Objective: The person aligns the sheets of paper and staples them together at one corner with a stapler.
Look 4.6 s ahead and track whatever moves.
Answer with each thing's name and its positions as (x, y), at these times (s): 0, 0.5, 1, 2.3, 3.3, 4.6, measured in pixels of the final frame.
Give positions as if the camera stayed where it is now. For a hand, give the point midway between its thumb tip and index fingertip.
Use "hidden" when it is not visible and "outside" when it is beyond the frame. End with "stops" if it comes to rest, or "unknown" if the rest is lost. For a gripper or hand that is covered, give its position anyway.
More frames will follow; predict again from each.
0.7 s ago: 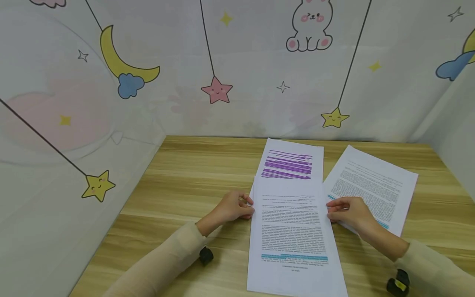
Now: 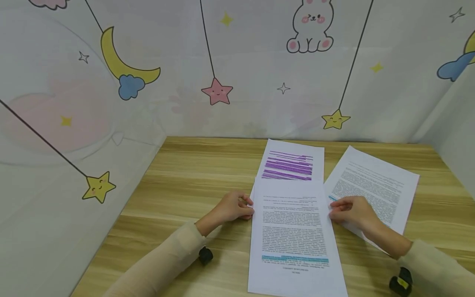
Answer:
left hand: (249, 208) (245, 203) (240, 192) (250, 170) stops
right hand: (325, 211) (325, 195) (322, 178) (318, 164) stops

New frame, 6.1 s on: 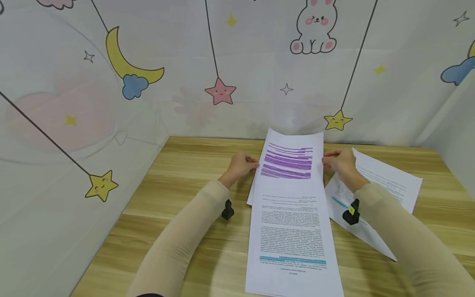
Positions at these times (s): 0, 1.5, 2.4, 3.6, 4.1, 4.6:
printed sheet with purple highlights: (288, 166) (286, 154) (284, 144) (285, 130) (285, 130) (286, 135)
left hand: (254, 164) (251, 151) (249, 142) (247, 131) (248, 131) (248, 136)
right hand: (317, 157) (317, 143) (317, 133) (316, 122) (318, 119) (320, 122)

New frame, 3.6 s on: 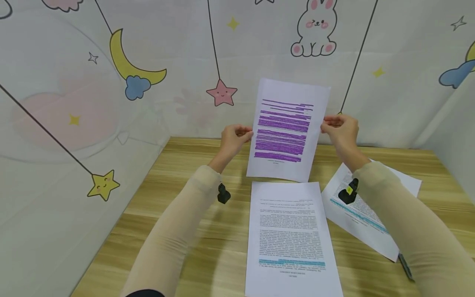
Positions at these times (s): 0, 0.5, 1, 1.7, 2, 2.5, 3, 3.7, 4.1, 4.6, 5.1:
printed sheet with purple highlights: (285, 131) (285, 131) (287, 136) (286, 148) (287, 152) (289, 161) (290, 172) (289, 187) (290, 193) (289, 203) (290, 213)
left hand: (248, 132) (249, 132) (248, 137) (249, 147) (249, 150) (250, 158) (251, 167) (249, 180) (249, 185) (248, 194) (249, 202)
right hand: (316, 123) (318, 120) (320, 124) (320, 131) (321, 135) (323, 143) (325, 152) (324, 164) (324, 170) (324, 178) (324, 185)

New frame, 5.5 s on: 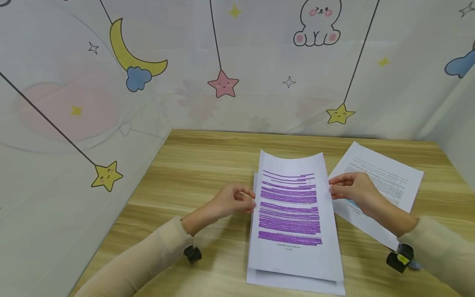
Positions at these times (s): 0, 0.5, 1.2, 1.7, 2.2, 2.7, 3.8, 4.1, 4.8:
printed sheet with purple highlights: (291, 212) (290, 218) (288, 224) stops
left hand: (251, 200) (250, 208) (250, 213) (249, 216) (248, 219) (247, 218) (250, 203) (254, 195) (275, 178)
right hand: (322, 185) (320, 192) (317, 196) (317, 200) (319, 202) (321, 202) (335, 192) (343, 188) (364, 185)

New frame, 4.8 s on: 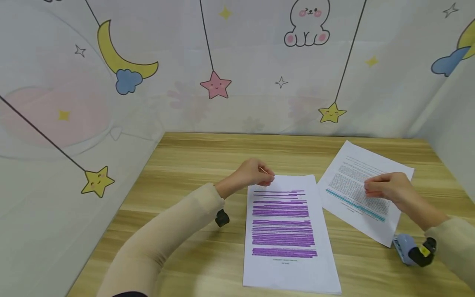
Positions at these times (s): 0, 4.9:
left hand: (269, 178) (322, 172)
right hand: (357, 183) (401, 193)

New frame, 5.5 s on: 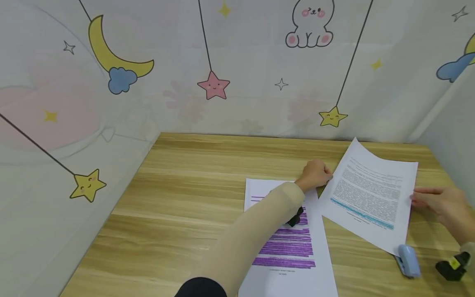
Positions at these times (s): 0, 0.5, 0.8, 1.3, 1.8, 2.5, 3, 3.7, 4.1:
printed sheet with blue highlight: (370, 194) (373, 188) (375, 186) (376, 182) (374, 182) (363, 182) (354, 185) (337, 191) (326, 194)
left hand: (324, 177) (327, 173) (330, 171) (332, 168) (330, 169) (320, 171) (311, 172) (292, 183) (281, 189)
right hand: (408, 193) (410, 188) (413, 183) (414, 178) (407, 178) (394, 173) (384, 170) (364, 174) (354, 176)

